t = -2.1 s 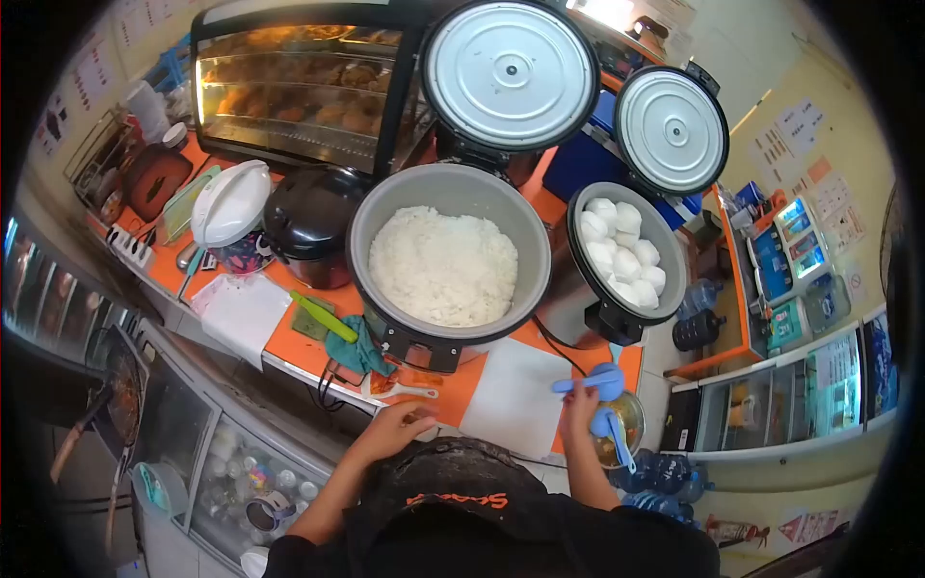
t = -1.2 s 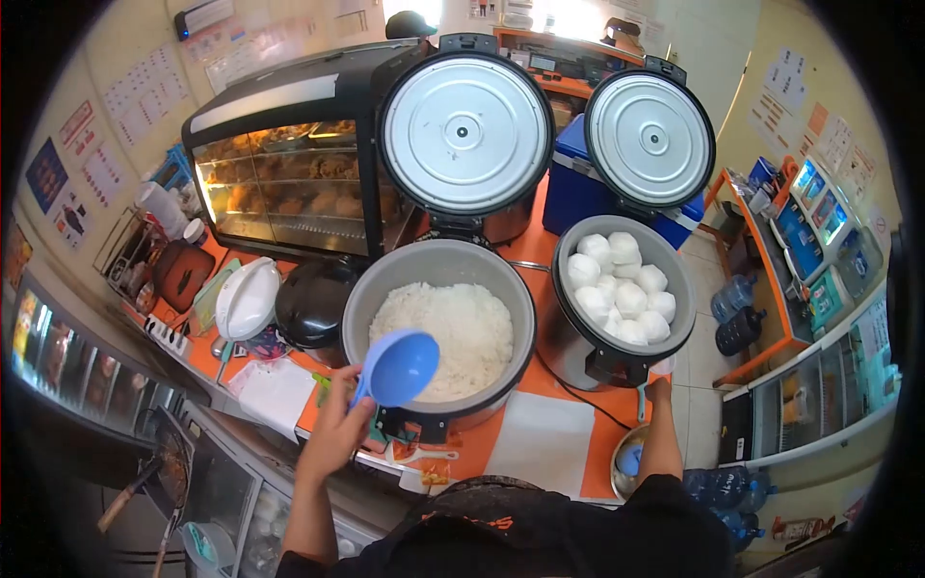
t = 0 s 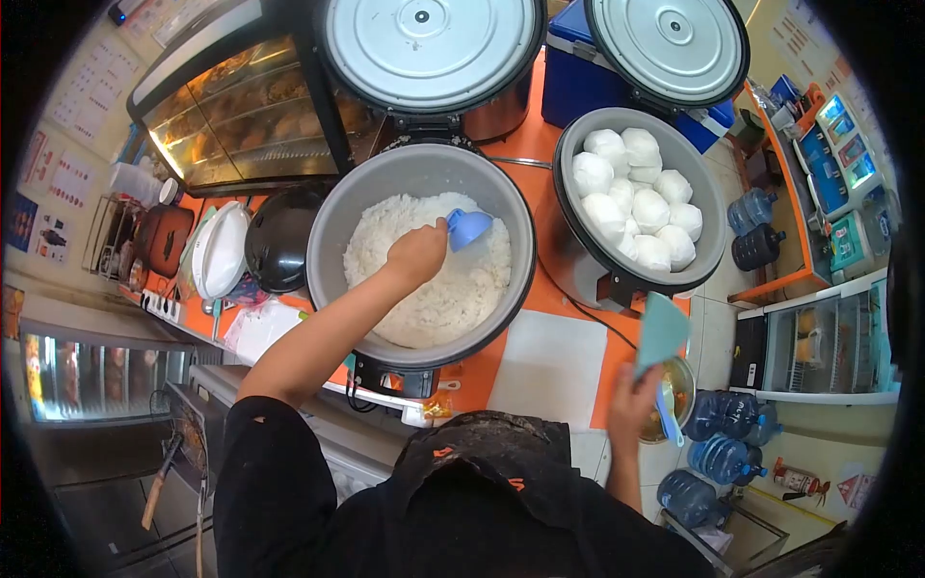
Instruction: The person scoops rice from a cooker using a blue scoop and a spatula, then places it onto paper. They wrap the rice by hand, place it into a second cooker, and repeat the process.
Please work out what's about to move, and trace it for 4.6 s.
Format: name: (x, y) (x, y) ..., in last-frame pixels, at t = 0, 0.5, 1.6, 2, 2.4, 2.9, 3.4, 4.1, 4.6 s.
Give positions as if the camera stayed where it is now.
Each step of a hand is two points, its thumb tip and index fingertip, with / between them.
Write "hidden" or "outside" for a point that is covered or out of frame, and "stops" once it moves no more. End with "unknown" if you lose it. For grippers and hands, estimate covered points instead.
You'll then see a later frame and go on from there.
blue rice scoop: (467, 228) (450, 301) (456, 311) (411, 287) (386, 266) (373, 266) (370, 269) (404, 319) (539, 390)
teal rice spatula: (661, 335) (542, 285) (545, 284) (511, 255) (385, 270) (399, 247) (392, 222) (554, 327) (659, 330)
molded rice portion: hidden hidden (462, 331) (424, 287) (412, 236) (377, 252) (378, 252) (404, 295) (533, 373)
left hand: (434, 242)/(435, 232) (411, 303)/(423, 292) (419, 317)/(424, 310) (360, 306)/(378, 298) (384, 311)/(391, 294) (372, 323)/(378, 305) (370, 320)/(375, 301) (392, 380)/(399, 351) (503, 428)/(510, 421)
right hand: (626, 365)/(644, 352) (483, 351)/(530, 311) (486, 349)/(531, 304) (536, 330)/(534, 279) (454, 331)/(423, 282) (442, 293)/(426, 255) (433, 262)/(419, 225) (556, 350)/(557, 318) (635, 335)/(648, 328)

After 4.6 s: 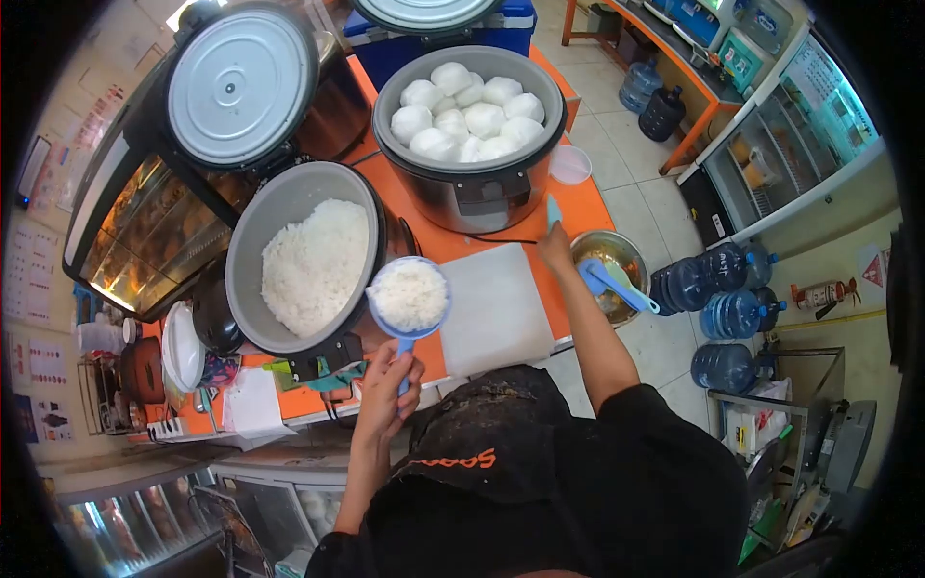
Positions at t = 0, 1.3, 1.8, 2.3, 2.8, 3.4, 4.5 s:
blue rice scoop: (409, 302) (492, 308) (552, 228) stops
molded rice portion: (409, 295) hidden (492, 320) stops
left hand: (405, 353)/(413, 347) (469, 366)/(469, 352) (468, 346)/(466, 344) (472, 357)/(471, 347) (462, 342)/(460, 341) (463, 331)/(458, 329) (472, 291)/(467, 277)
right hand: (543, 233)/(555, 221) (510, 325)/(512, 297) (524, 254)/(540, 237) (529, 343)/(522, 343) (524, 330)/(525, 323) (511, 333)/(507, 326) (502, 297)/(501, 279)

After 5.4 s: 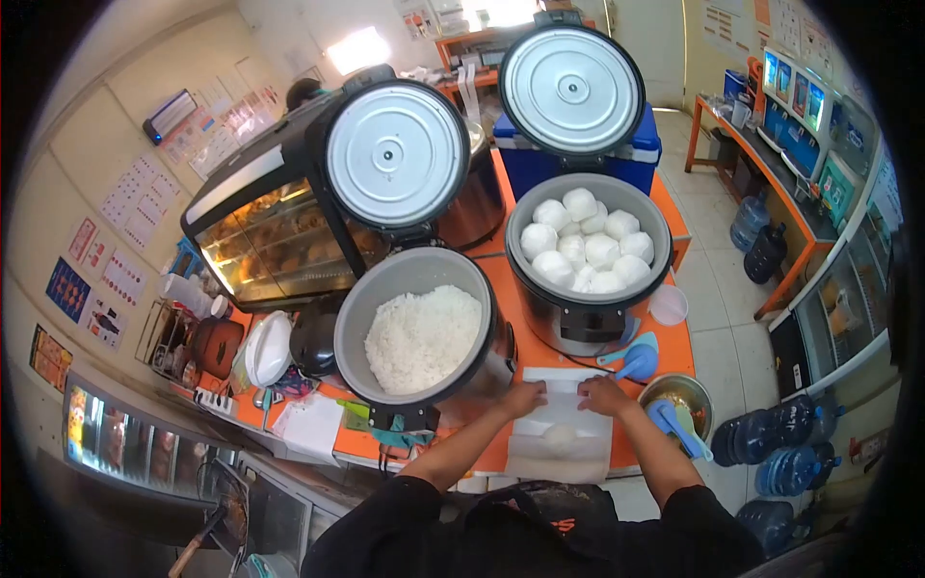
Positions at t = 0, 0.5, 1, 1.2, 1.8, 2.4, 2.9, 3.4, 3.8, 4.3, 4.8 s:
left hand: (545, 403)/(542, 395) (545, 416)/(545, 409) (535, 444)/(540, 440) (533, 454)/(538, 449) (537, 449)/(539, 429) (537, 449)/(545, 428) (541, 452)/(556, 431) (537, 456)/(550, 430) (539, 453)/(549, 426) (546, 452)/(561, 424) (547, 453)/(565, 408)
right hand: (580, 411)/(583, 399) (590, 419)/(585, 415) (591, 452)/(581, 445) (589, 461)/(580, 453) (575, 449)/(576, 428) (577, 441)/(575, 440) (577, 442)/(575, 441) (571, 443)/(570, 434) (570, 434)/(567, 424) (565, 435)/(557, 431) (585, 418)/(562, 414)

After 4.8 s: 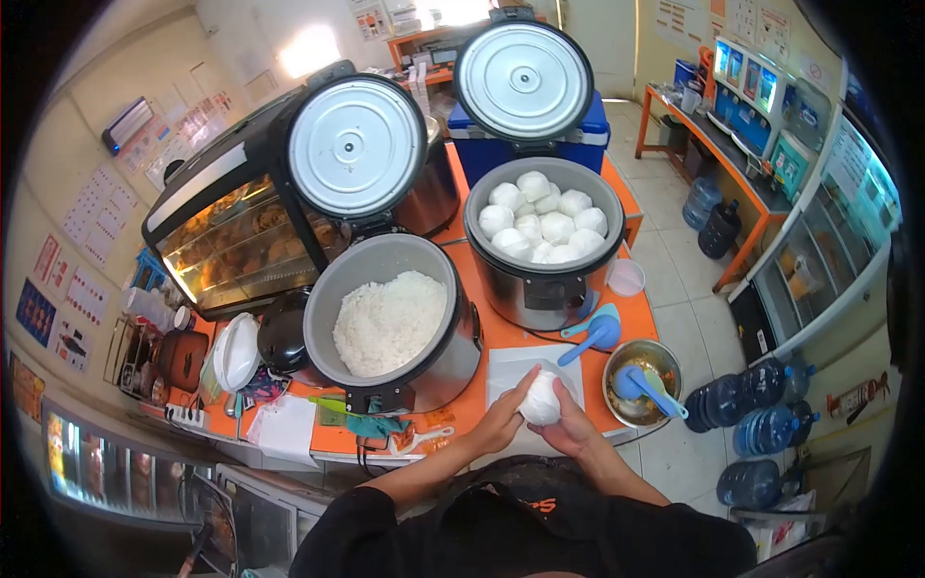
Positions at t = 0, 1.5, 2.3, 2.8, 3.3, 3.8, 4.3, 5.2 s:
blue rice scoop: (600, 334) (600, 334) (614, 326) (536, 371) (355, 318) (360, 294) (403, 335) (381, 338)
teal rice spatula: (598, 315) (598, 315) (598, 315) (598, 315) (604, 314) (614, 317) (634, 327) (478, 327)
white wrapping paper sheet: (541, 400) (549, 250) stops
left hand: (526, 417)/(538, 371) (540, 426)/(530, 383) (549, 404)/(543, 363) (542, 409)/(534, 394) (340, 359)/(335, 352) (352, 310)/(351, 312) (381, 344)/(381, 345) (360, 348)/(358, 349)
right hand: (559, 379)/(535, 380) (541, 245)/(545, 229) (580, 340)/(590, 334) (547, 412)/(542, 401) (572, 327)/(582, 316) (601, 326)/(614, 323) (619, 345)/(619, 339) (451, 367)/(471, 353)

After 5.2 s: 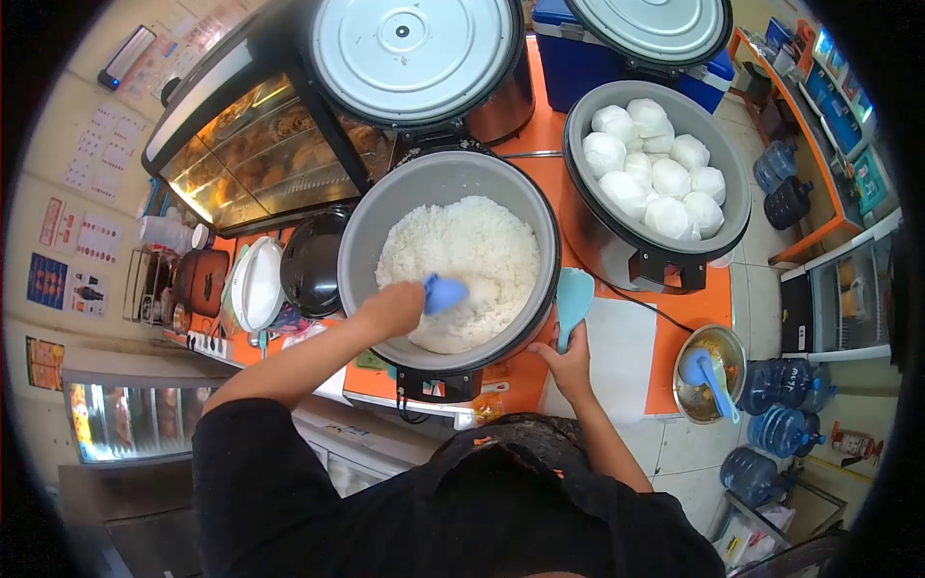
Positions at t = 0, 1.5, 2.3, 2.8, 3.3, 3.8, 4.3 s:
blue rice scoop: (442, 295) (450, 320) (392, 295) (391, 293) (369, 303) (370, 307) (381, 314)
teal rice spatula: (572, 301) (569, 295) (403, 255) (390, 273) (371, 291) (374, 303) (381, 306)
molded rice portion: hidden (449, 338) (364, 321) (366, 326) (344, 340) (338, 337) (358, 351)
left hand: (414, 305)/(410, 304) (404, 321)/(411, 316) (400, 341)/(404, 339) (409, 331)/(411, 328) (392, 334)/(395, 331) (398, 342)/(400, 338) (404, 344)/(405, 336)
right hand: (531, 344)/(556, 328) (549, 339)/(564, 314) (463, 277)/(431, 246) (463, 306)/(429, 270) (436, 326)/(405, 288) (448, 337)/(414, 300) (460, 329)/(422, 293)

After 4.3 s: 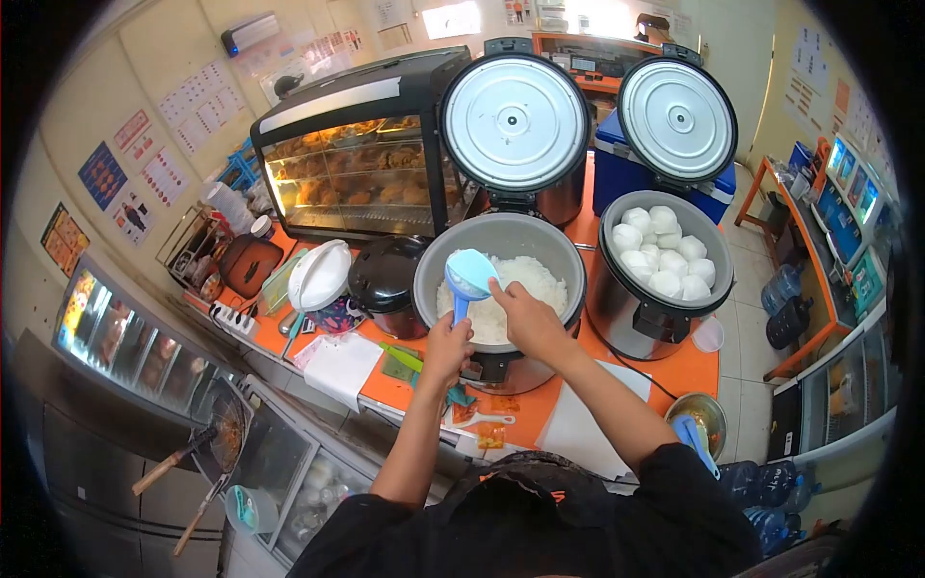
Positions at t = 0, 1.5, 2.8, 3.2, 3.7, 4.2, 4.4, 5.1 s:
blue rice scoop: (467, 283) (601, 380) (668, 382) (679, 371) stops
teal rice spatula: (476, 270) (686, 356) stops
molded rice portion: (464, 279) (609, 374) (615, 416) stops
left hand: (469, 317)/(469, 315) (586, 408)/(587, 411) (574, 444)/(575, 436) (583, 428)/(583, 423) (569, 444)/(573, 439) (570, 423)/(565, 420) (571, 413)/(571, 405) (593, 388)/(599, 375)
right hand: (514, 314)/(496, 282) (610, 417)/(608, 394) (656, 388)/(676, 383) (617, 446)/(620, 433) (621, 458)/(621, 455) (623, 432)/(627, 429) (612, 439)/(616, 425) (619, 399)/(622, 374)

